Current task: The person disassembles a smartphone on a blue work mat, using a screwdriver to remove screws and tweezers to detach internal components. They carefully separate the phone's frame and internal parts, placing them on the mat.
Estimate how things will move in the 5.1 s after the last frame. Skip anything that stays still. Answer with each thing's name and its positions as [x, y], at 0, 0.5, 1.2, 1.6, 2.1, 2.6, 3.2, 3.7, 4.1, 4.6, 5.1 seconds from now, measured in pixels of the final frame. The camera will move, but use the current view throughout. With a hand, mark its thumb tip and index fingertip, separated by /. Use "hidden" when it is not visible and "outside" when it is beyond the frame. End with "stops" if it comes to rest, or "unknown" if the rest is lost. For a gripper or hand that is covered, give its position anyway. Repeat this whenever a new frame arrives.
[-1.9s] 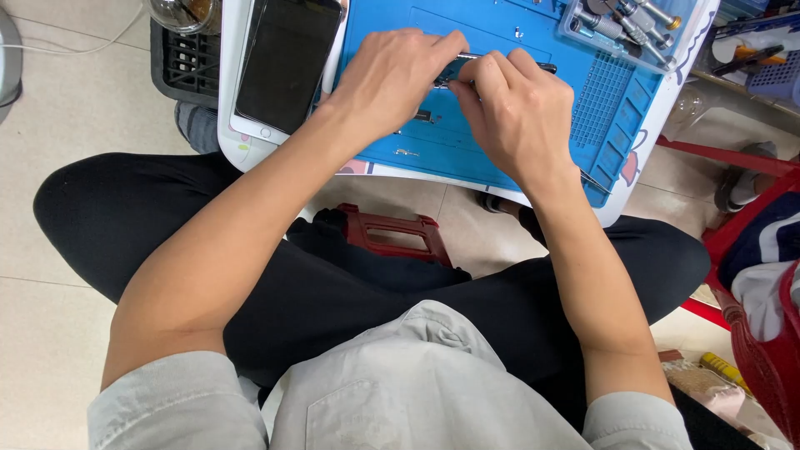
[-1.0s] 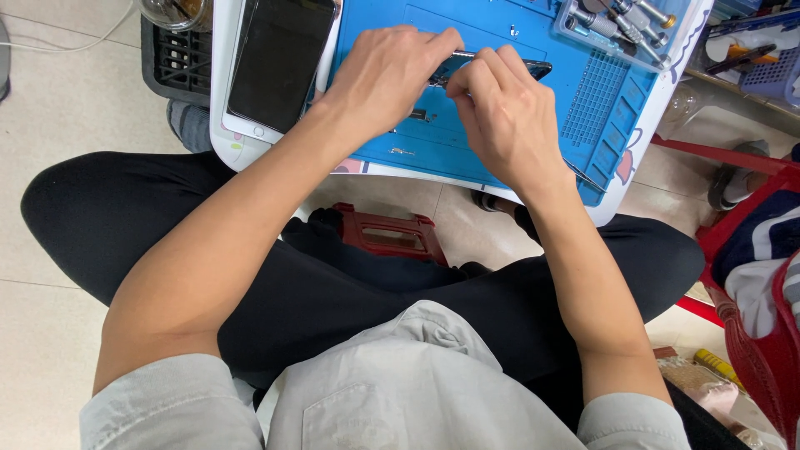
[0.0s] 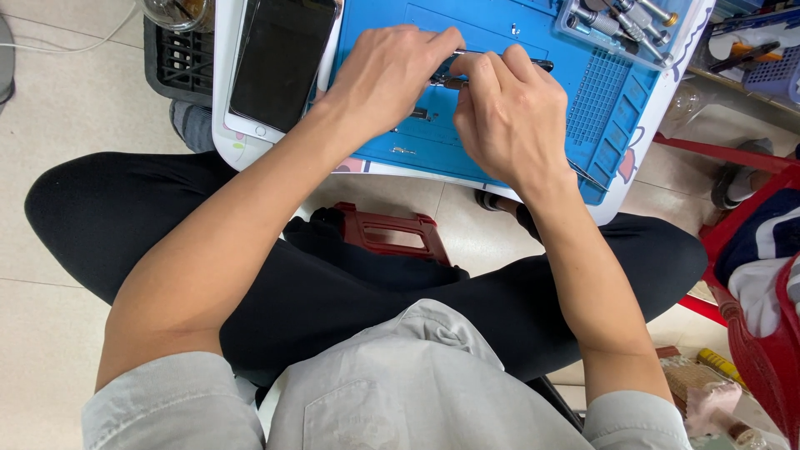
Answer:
open smartphone frame: [465, 66] [466, 66] [467, 71] [469, 72] [481, 71] [484, 72] [482, 71] [484, 70] stops
gold precision screwdriver: hidden hidden [474, 84] [493, 88] [590, 79] [585, 114] [593, 144] [587, 138] [581, 137] [578, 148] [580, 146]
left hand: [408, 76]/[438, 58] [416, 78]/[441, 57] [410, 79]/[445, 57] [413, 72]/[447, 54] [423, 77]/[451, 49] [424, 74]/[449, 49] [427, 73]/[450, 47] [427, 72]/[451, 47] stops
right hand: [481, 84]/[465, 76] [480, 80]/[467, 73] [472, 78]/[470, 74] [483, 83]/[484, 77] [586, 72]/[594, 72] [580, 110]/[590, 107] [582, 144]/[590, 136] [580, 135]/[571, 127] [585, 135]/[573, 132] [560, 137]/[555, 135] [567, 130]/[558, 125]

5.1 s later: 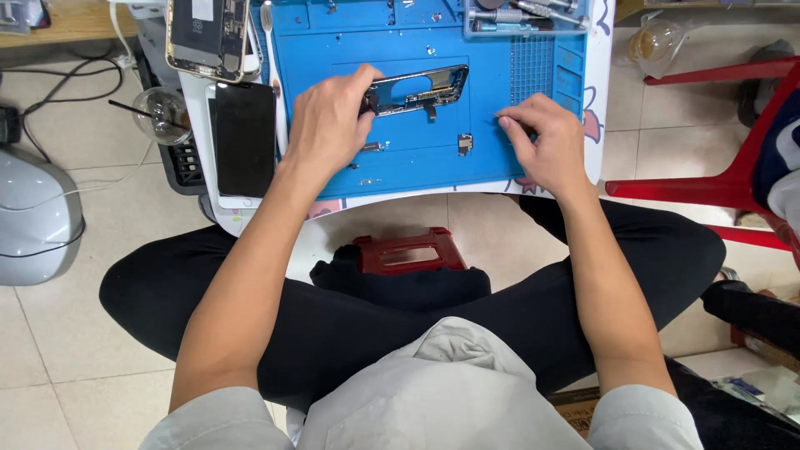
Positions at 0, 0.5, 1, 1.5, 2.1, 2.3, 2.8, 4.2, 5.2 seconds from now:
gold precision screwdriver: [522, 126] [508, 120] [506, 125] [504, 124] [510, 122] [512, 122] [518, 121] [456, 85] [429, 90]
left hand: [367, 111]/[375, 81] [368, 112]/[374, 82] [367, 111]/[373, 80] [368, 112]/[374, 79] [370, 111]/[375, 79] [370, 110]/[375, 80] [370, 109]/[375, 81] [385, 105]/[373, 76] [385, 107]/[373, 80]
right hand: [504, 117]/[497, 115] [493, 115]/[487, 118] [489, 121]/[485, 121] [490, 122]/[485, 117] [488, 124]/[478, 118] [494, 126]/[480, 118] [500, 118]/[491, 104] [458, 70]/[449, 86] [419, 87]/[419, 90]

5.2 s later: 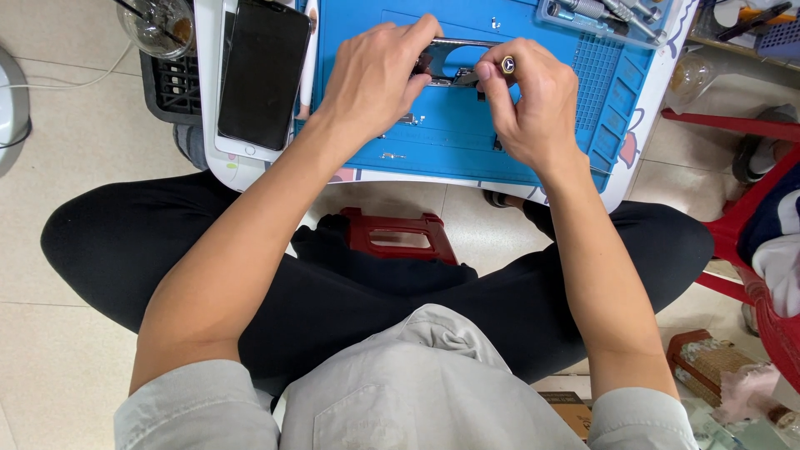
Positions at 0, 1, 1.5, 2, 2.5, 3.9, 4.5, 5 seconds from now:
gold precision screwdriver: [495, 70] hidden hidden hidden hidden [588, 124] [561, 123] [560, 123]
right hand: [485, 63]/[483, 67] [471, 58]/[470, 59] [465, 62]/[482, 66] [477, 70]/[473, 61] [468, 70]/[471, 67] [580, 122]/[565, 113] [542, 113]/[539, 109] [540, 114]/[537, 108]

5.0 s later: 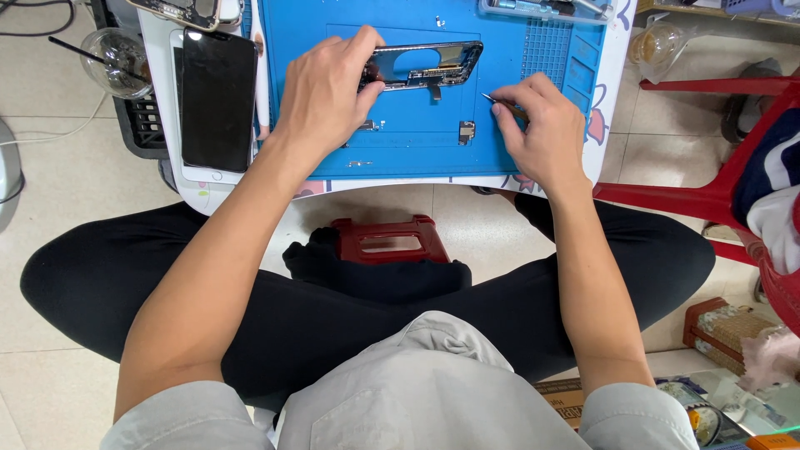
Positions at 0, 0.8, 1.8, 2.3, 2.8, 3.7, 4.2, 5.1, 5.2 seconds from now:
open smartphone frame: [419, 66] [419, 65] [420, 65] [420, 65] [419, 64] [437, 75] [458, 144] [411, 86] [410, 88]
gold precision screwdriver: [515, 109] hidden [624, 42] [597, 47] [594, 60] stops
left hand: [383, 83]/[374, 54] [383, 83]/[372, 55] [380, 82]/[370, 57] [383, 82]/[372, 57] [382, 82]/[372, 57] [407, 111]/[396, 74] [466, 162]/[488, 159] [413, 113]/[458, 64] [413, 120]/[448, 69]
right hand: [497, 103]/[494, 97] [507, 107]/[489, 92] [622, 42]/[619, 33] [595, 42]/[602, 34] [620, 33]/[634, 24] [489, 33]/[495, 5] [477, 45]/[461, 45] [437, 161]/[457, 147] [441, 162]/[466, 150]

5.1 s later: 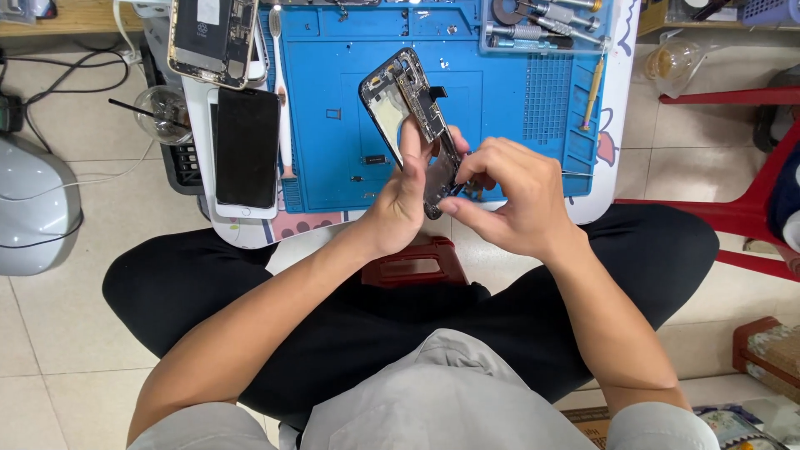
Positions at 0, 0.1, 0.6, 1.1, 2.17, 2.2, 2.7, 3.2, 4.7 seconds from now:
open smartphone frame: [410, 131] [411, 133] [401, 130] [397, 125] [431, 153] [430, 154] [421, 146] [410, 139] [411, 125]
black flex cable assembly: [469, 188] [477, 185] [464, 160] [468, 163] [465, 179] [465, 179] [467, 175] [468, 168] [457, 193]
left hand: [411, 156]/[454, 108] [412, 162]/[447, 111] [427, 170]/[445, 120] [435, 203]/[443, 127] [471, 239]/[430, 113] [471, 238]/[428, 113] [463, 227]/[447, 131] [446, 213]/[448, 136] [424, 148]/[427, 109]
right hand: [438, 195]/[456, 182] [442, 197]/[465, 185] [454, 157]/[476, 123] [457, 148]/[458, 150] [447, 154]/[452, 158] [446, 153]/[453, 159] [453, 152]/[462, 162] [445, 161]/[464, 135] [462, 166]/[460, 139]

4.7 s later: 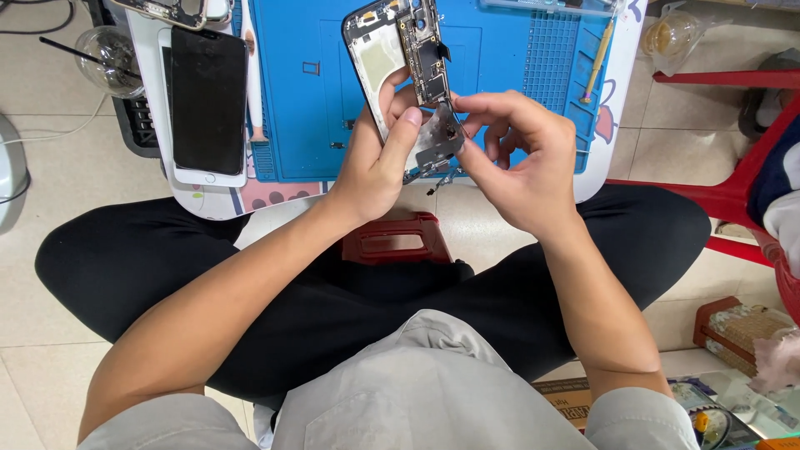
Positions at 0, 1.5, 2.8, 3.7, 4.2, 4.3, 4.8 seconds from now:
open smartphone frame: [402, 85] [423, 97] [442, 117] [393, 77] [373, 61] [370, 60] outside
black flex cable assembly: [451, 165] [453, 179] [450, 186] [537, 135] [604, 84] [658, 103] [576, 76]
left hand: [416, 113]/[420, 67] [438, 118]/[449, 102] [445, 148]/[446, 94] [406, 86]/[433, 66] [366, 51]/[414, 50] [362, 53]/[404, 48] outside
right hand: [458, 135]/[458, 103] [452, 127]/[465, 105] [445, 136]/[456, 145] [566, 68]/[569, 84] [686, 32]/[670, 40] [736, 59]/[722, 55] [639, 14]/[633, 29]

